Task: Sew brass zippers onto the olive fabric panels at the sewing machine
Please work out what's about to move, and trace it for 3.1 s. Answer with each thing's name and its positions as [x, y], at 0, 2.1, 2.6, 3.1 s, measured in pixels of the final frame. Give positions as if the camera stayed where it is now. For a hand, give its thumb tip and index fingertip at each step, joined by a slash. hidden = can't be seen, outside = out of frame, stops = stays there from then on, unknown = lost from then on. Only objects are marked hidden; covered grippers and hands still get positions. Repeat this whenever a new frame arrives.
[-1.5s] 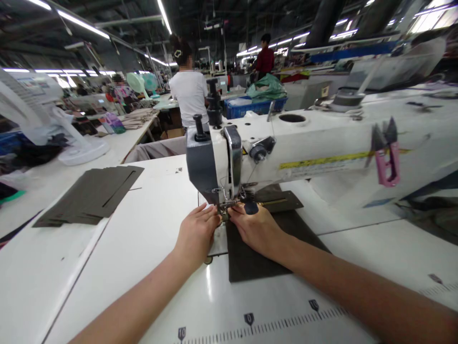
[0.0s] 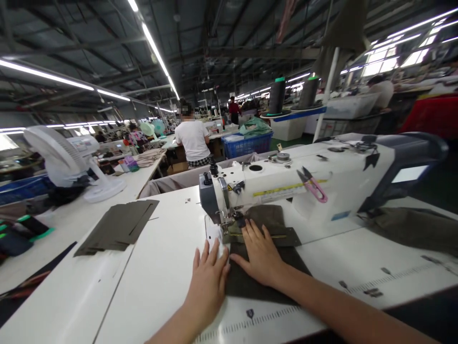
olive fabric panel with brass zipper: [415, 229] [415, 229] [403, 219] [321, 253]
olive slotted zipper facing strip: [137, 222] [128, 228] [186, 262] [186, 262]
left hand: [223, 268]/[230, 250] [142, 247]/[137, 236] unknown

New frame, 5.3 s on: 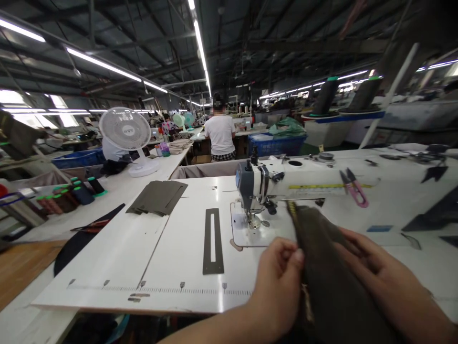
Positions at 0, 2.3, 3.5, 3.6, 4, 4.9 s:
olive fabric panel with brass zipper: [333, 282] [277, 250] [286, 266] [284, 266] [287, 269] [300, 272]
olive slotted zipper facing strip: [213, 240] [213, 240] [213, 240] [214, 237] [223, 284] [264, 284]
left hand: [310, 251]/[301, 259] [241, 260]/[249, 245] [249, 295]/[238, 232] [233, 297]/[225, 238] [215, 306]/[227, 263] [251, 257]/[258, 253]
right hand: [325, 243]/[318, 228] [290, 248]/[283, 255] [260, 260]/[251, 238] [261, 258]/[253, 239] [264, 256]/[251, 236] [269, 260]/[254, 239]

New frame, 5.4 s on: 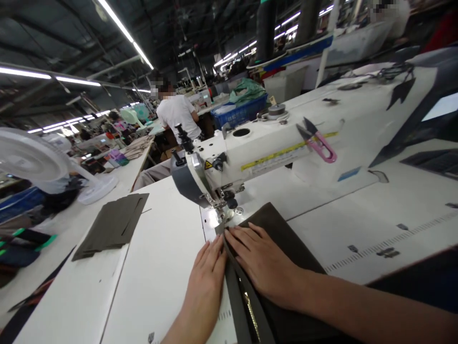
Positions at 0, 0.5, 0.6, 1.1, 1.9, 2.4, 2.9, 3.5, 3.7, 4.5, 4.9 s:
olive fabric panel with brass zipper: [273, 277] [272, 262] [272, 264] [277, 277] [271, 247] [266, 238] [266, 240] [268, 237] [263, 231] [259, 227] [254, 220]
olive slotted zipper facing strip: [242, 291] [240, 268] [240, 269] [243, 286] [237, 269] [233, 253] [233, 255] [236, 258] [234, 249] [231, 247] [227, 235]
left hand: [220, 264]/[229, 249] [218, 263]/[231, 242] [218, 263]/[231, 242] [218, 268]/[232, 248] [224, 244]/[230, 229] [224, 238]/[230, 225] [224, 238]/[232, 225] [221, 233]/[230, 224] [222, 228]/[229, 223] [224, 246]/[233, 240] [223, 234]/[229, 231]
right hand: [235, 257]/[221, 237] [234, 256]/[223, 233] [234, 255]/[224, 233] [242, 266]/[224, 241] [243, 241]/[223, 225] [243, 238]/[222, 224] [242, 236]/[223, 221] [238, 235]/[222, 221] [233, 229]/[221, 219] [241, 248]/[224, 228] [236, 238]/[223, 224]

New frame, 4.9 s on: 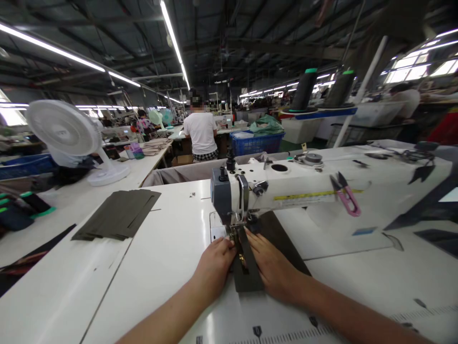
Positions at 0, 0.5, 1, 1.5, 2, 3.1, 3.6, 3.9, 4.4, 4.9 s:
olive fabric panel with brass zipper: [269, 248] [264, 240] [261, 240] [260, 242] [263, 241] [265, 237] [262, 240] [261, 241] [264, 238] [263, 235]
olive slotted zipper facing strip: [243, 256] [240, 246] [240, 247] [243, 249] [246, 246] [246, 243] [246, 245] [244, 246] [242, 247] [242, 240]
left hand: [235, 254]/[241, 252] [230, 246]/[235, 246] [230, 257]/[238, 250] [234, 257]/[242, 250] [235, 255]/[242, 250] [235, 257]/[243, 250] [233, 257]/[241, 251] [230, 258]/[241, 248] [236, 266]/[243, 263] [234, 254]/[241, 252]
right hand: [246, 263]/[235, 244] [243, 248]/[236, 244] [247, 244]/[237, 243] [245, 236]/[240, 240] [246, 229]/[243, 233] [247, 228]/[246, 230] [247, 226]/[246, 230] [248, 229]/[245, 231] [254, 259]/[242, 263] [252, 249]/[243, 257]

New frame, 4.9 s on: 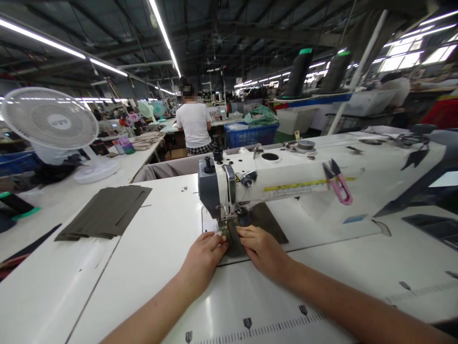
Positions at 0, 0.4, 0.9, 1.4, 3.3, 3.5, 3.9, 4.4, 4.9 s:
olive fabric panel with brass zipper: [254, 227] [250, 224] [246, 222] [245, 220] hidden [257, 263] [260, 248] [257, 250] [260, 251]
olive slotted zipper facing strip: [233, 234] [232, 231] [230, 229] [229, 229] hidden [259, 258] [255, 234] [260, 234] [260, 229]
left hand: [224, 248]/[232, 246] [225, 241]/[229, 239] [224, 236]/[228, 236] [222, 235]/[227, 236] [225, 285]/[223, 301] [244, 301]/[247, 297] [302, 311]/[298, 266] [219, 241]/[225, 237] [221, 238]/[226, 238]
right hand: [243, 243]/[234, 250] [243, 233]/[239, 245] [242, 227]/[239, 237] [241, 226]/[238, 233] unknown

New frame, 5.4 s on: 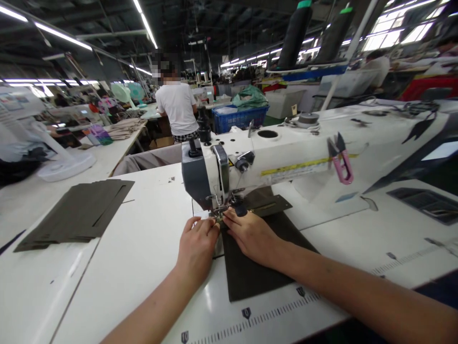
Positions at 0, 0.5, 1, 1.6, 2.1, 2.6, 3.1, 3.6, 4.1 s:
olive fabric panel with brass zipper: [261, 239] [262, 242] [261, 237] [259, 236] [257, 235] [230, 296] [237, 298] [251, 261] [262, 277]
olive slotted zipper facing strip: [259, 207] [260, 210] [257, 206] [254, 205] [241, 213] [240, 264] [250, 254] [260, 239] [222, 268]
left hand: [215, 230]/[221, 228] [218, 227]/[221, 228] [218, 224]/[219, 228] [217, 223]/[217, 227] [211, 232]/[218, 235] [223, 266]/[233, 255] [230, 255]/[238, 249] [219, 227]/[216, 232] [216, 282]/[229, 276]
right hand: [231, 230]/[222, 222] [230, 228]/[222, 221] [231, 222]/[222, 221] [230, 222]/[222, 222] [262, 229]/[255, 213] [256, 285]/[263, 301] [264, 265]/[264, 281] [188, 318]/[194, 281] unknown

